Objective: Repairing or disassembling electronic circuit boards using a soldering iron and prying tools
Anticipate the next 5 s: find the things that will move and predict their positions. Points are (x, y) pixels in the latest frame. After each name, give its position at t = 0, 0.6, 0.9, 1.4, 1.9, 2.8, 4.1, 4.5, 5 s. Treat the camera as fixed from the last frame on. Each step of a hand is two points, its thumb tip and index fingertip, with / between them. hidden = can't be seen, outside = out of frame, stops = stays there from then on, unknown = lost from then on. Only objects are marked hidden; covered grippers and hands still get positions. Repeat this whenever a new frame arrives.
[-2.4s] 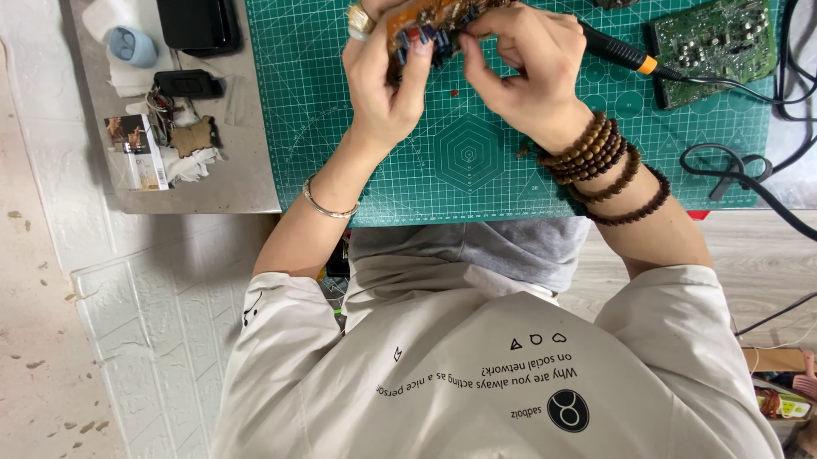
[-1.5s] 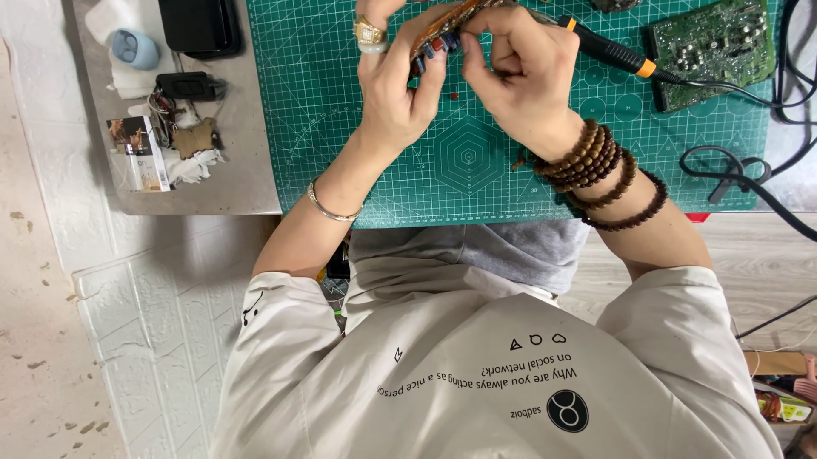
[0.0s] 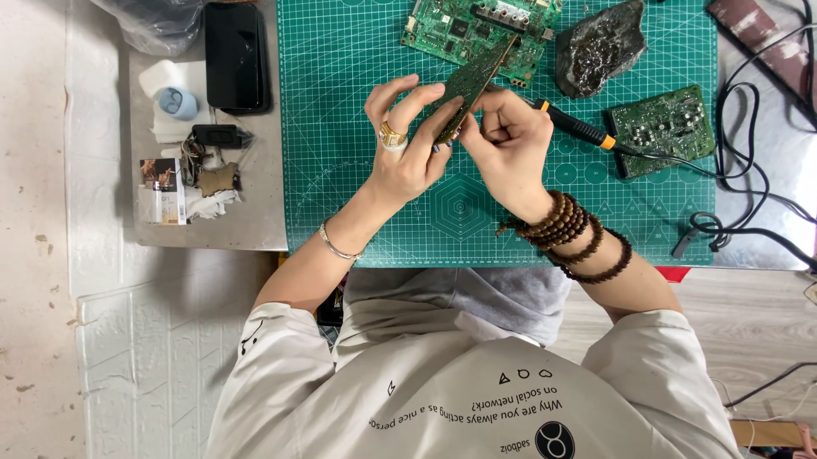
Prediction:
left hand: (450, 142)/(459, 101) (447, 132)/(460, 96) (444, 133)/(459, 95) (444, 132)/(458, 92) (446, 126)/(457, 95) (448, 105)/(432, 84) (441, 102)/(439, 95) stops
right hand: (463, 110)/(474, 124) (463, 106)/(471, 118) (465, 104)/(469, 115) (461, 103)/(466, 114) (462, 106)/(473, 118) (465, 89)/(470, 91) (458, 101)/(465, 99) stops

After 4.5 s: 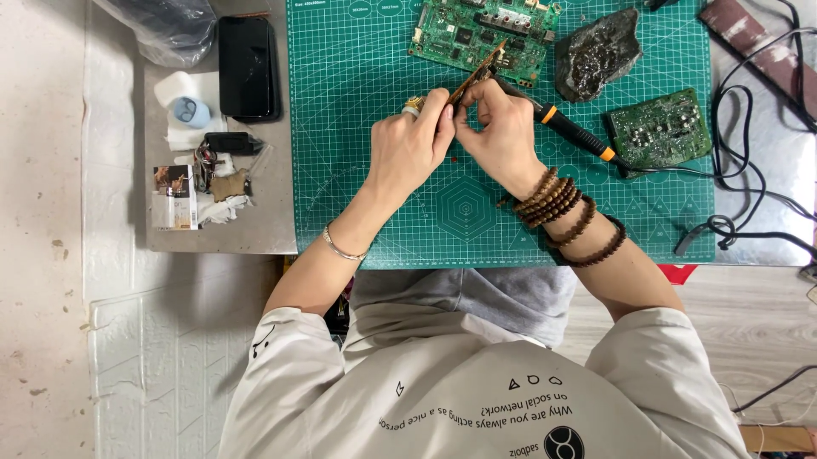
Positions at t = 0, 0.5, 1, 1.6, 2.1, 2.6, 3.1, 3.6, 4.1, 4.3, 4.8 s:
orange circuit board with green underside: (470, 79) (468, 79) (470, 79) (470, 77) (467, 78) (468, 78) (467, 78) (439, 86) (431, 91) stops
left hand: (447, 108)/(444, 102) (446, 107)/(443, 100) (447, 107)/(445, 100) (446, 108)/(446, 103) (446, 109)/(445, 103) (447, 110)/(445, 102) (442, 108)/(444, 102) (407, 83)/(408, 91) (442, 108)/(442, 92) (451, 117)/(451, 107) (448, 118)/(448, 113)
right hand: (461, 109)/(468, 106) (459, 107)/(465, 106) (461, 105)/(464, 106) (462, 102)/(464, 106) (458, 103)/(463, 107) (458, 104)/(462, 109) (463, 100)/(468, 107) (471, 91)/(476, 97) (458, 104)/(461, 109) (456, 110)/(460, 114) (454, 115)/(458, 119)

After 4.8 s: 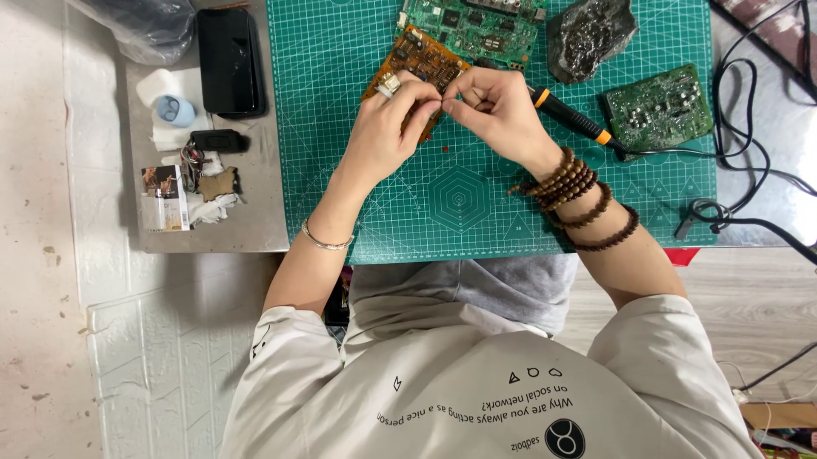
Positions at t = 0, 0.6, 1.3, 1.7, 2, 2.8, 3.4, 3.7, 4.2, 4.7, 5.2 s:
left hand: (436, 104)/(436, 99) (432, 100)/(427, 104) (448, 107)/(442, 99) (447, 101)/(442, 96) (443, 101)/(439, 95) (444, 104)/(440, 98) (441, 105)/(437, 102) (437, 99)/(435, 96) (402, 79)/(398, 75) (307, 53)/(261, 24) (443, 100)/(419, 83)
right hand: (443, 100)/(447, 105) (454, 94)/(460, 99) (450, 99)/(454, 104) (452, 97)/(447, 99) (447, 100)/(448, 101) (449, 106)/(452, 107) (448, 103)/(448, 105) (445, 101)/(445, 102) (454, 95)/(454, 100) (463, 97)/(466, 98) (469, 86)/(478, 87)

